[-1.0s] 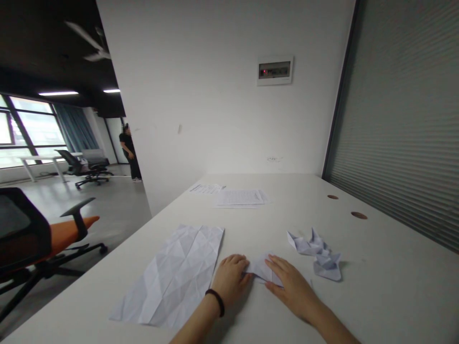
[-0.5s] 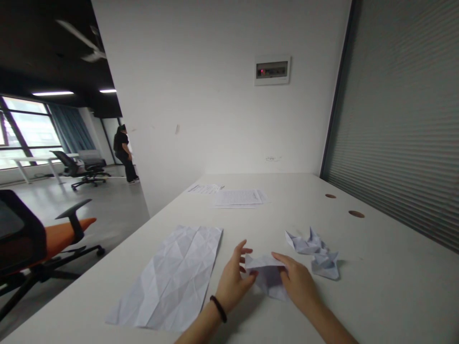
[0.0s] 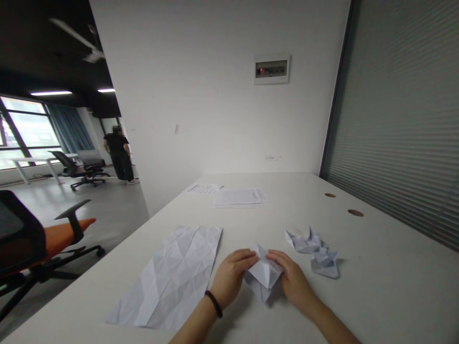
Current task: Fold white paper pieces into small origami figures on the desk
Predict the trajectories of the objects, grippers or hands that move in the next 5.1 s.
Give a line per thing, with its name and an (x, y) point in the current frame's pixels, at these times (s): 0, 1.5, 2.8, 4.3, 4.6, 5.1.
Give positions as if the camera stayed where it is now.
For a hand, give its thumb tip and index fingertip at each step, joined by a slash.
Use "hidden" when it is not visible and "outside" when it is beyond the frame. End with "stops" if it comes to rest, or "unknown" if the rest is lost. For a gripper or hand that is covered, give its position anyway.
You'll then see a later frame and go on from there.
small folded white paper figure: (264, 273) (262, 276) (275, 273) (267, 273) (263, 271) (267, 269)
left hand: (246, 266)/(260, 259) (259, 303)/(255, 262) (258, 286)/(265, 285) (259, 290)/(261, 284) (262, 297)/(258, 277) (266, 291)/(269, 274)
right hand: (280, 273)/(265, 257) (271, 285)/(264, 259) (269, 301)/(255, 290) (280, 286)/(265, 284) (275, 287)/(268, 285) (272, 288)/(264, 287)

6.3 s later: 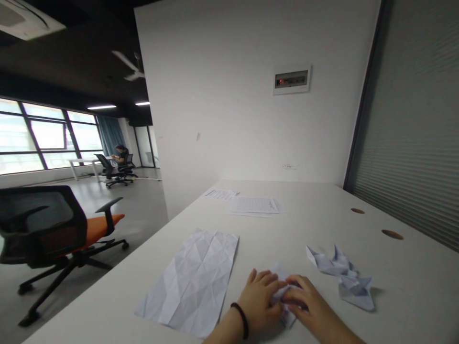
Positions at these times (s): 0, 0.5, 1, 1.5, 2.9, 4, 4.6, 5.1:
small folded white paper figure: (284, 296) (283, 294) (284, 296) (283, 296) (286, 300) (286, 290) (277, 288) (279, 293)
left hand: (285, 311)/(289, 286) (287, 335)/(286, 287) (278, 295)/(279, 298) (272, 286)/(272, 292) (246, 259)/(260, 293) (274, 275)/(272, 277) (266, 293)/(272, 269) (270, 286)/(280, 278)
right hand: (291, 306)/(283, 305) (289, 318)/(281, 294) (288, 290)/(285, 298) (289, 285)/(290, 294) (298, 292)/(291, 280) (290, 276)/(288, 276) (294, 319)/(269, 292) (297, 304)/(283, 304)

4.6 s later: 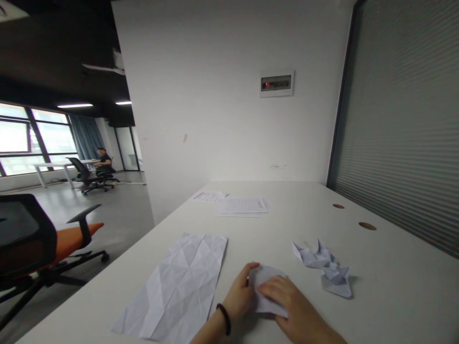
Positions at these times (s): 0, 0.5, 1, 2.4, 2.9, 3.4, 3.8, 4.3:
small folded white paper figure: (265, 287) (267, 291) (273, 288) (273, 295) (271, 299) (269, 297) (268, 297) (270, 300)
left hand: (255, 292)/(261, 267) (258, 285)/(268, 276) (259, 293)/(270, 275) (264, 295)/(274, 271) (264, 308)/(273, 283) (262, 308)/(268, 298) (261, 292)/(261, 298) (257, 293)/(266, 277)
right hand: (281, 316)/(257, 291) (284, 300)/(270, 302) (282, 294)/(271, 266) (276, 288)/(271, 285) (288, 303)/(273, 292) (278, 307)/(273, 306) (275, 298)/(274, 303) (273, 299)/(268, 282)

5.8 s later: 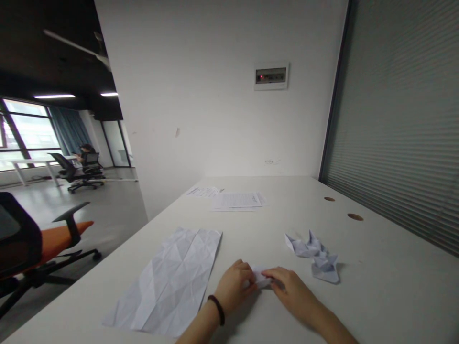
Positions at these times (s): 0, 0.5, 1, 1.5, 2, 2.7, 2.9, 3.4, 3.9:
small folded white paper figure: (260, 278) (261, 281) (261, 278) (261, 281) (260, 285) (261, 288) (262, 294) (262, 298) (263, 298)
left hand: (255, 284)/(255, 289) (250, 289)/(258, 280) (255, 283)/(260, 276) (254, 280)/(261, 283) (256, 278)/(256, 289) (254, 280)/(259, 275) (257, 285)/(259, 280) (253, 290)/(250, 287) (257, 302)/(255, 288)
right hand: (275, 283)/(260, 275) (270, 281)/(264, 282) (267, 282)/(260, 274) (274, 285)/(264, 282) (264, 279)/(265, 287) (262, 280)/(257, 273) (263, 286)/(257, 276) (266, 286)/(263, 286) (267, 290)/(262, 283)

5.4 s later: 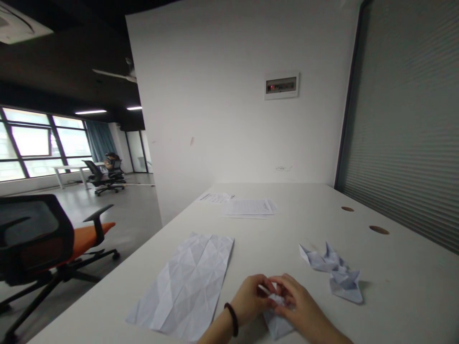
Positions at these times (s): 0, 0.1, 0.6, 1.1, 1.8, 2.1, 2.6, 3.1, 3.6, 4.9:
small folded white paper figure: (278, 313) (277, 304) (276, 288) (281, 302) (273, 295) (274, 295) (275, 295) (276, 293) (273, 288) (274, 281)
left hand: (277, 308)/(274, 294) (276, 300)/(272, 284) (276, 291)/(273, 286) (276, 307)/(281, 305) (269, 298)/(270, 287) (271, 303)/(272, 292) (269, 298)/(268, 290) (271, 300)/(271, 295) (272, 291)/(277, 288) (254, 276)/(256, 280)
right hand: (279, 310)/(267, 285) (278, 301)/(270, 279) (275, 291)/(279, 292) (286, 305)/(278, 303) (280, 297)/(280, 301) (281, 297)/(274, 288) (282, 297)/(274, 281) (282, 302)/(275, 295) (278, 288)/(276, 291) (294, 279)/(292, 281)

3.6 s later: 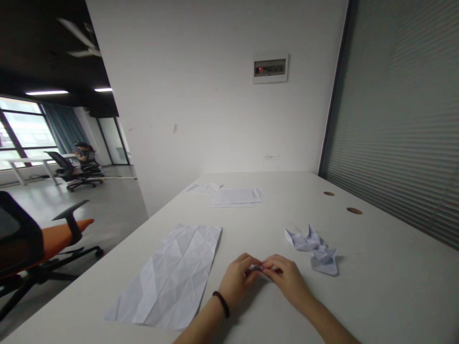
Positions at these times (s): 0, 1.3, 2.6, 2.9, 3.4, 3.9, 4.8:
small folded white paper figure: (259, 270) (260, 264) (307, 243) (300, 245) stops
creased white paper sheet: (172, 273) (172, 273) (172, 273) (171, 272) (171, 272) (174, 265) (243, 285)
left hand: (258, 273)/(263, 269) (241, 261)/(244, 264) (217, 255)/(213, 241) (211, 261)/(206, 248) (208, 258)/(203, 255) (210, 240)/(210, 248) (227, 260)/(220, 246)
right hand: (264, 270)/(262, 272) (279, 260)/(277, 262) (316, 245)/(317, 251) (304, 240)/(303, 240) (273, 273)/(266, 269) (270, 272)/(265, 268) (274, 263)/(272, 255)

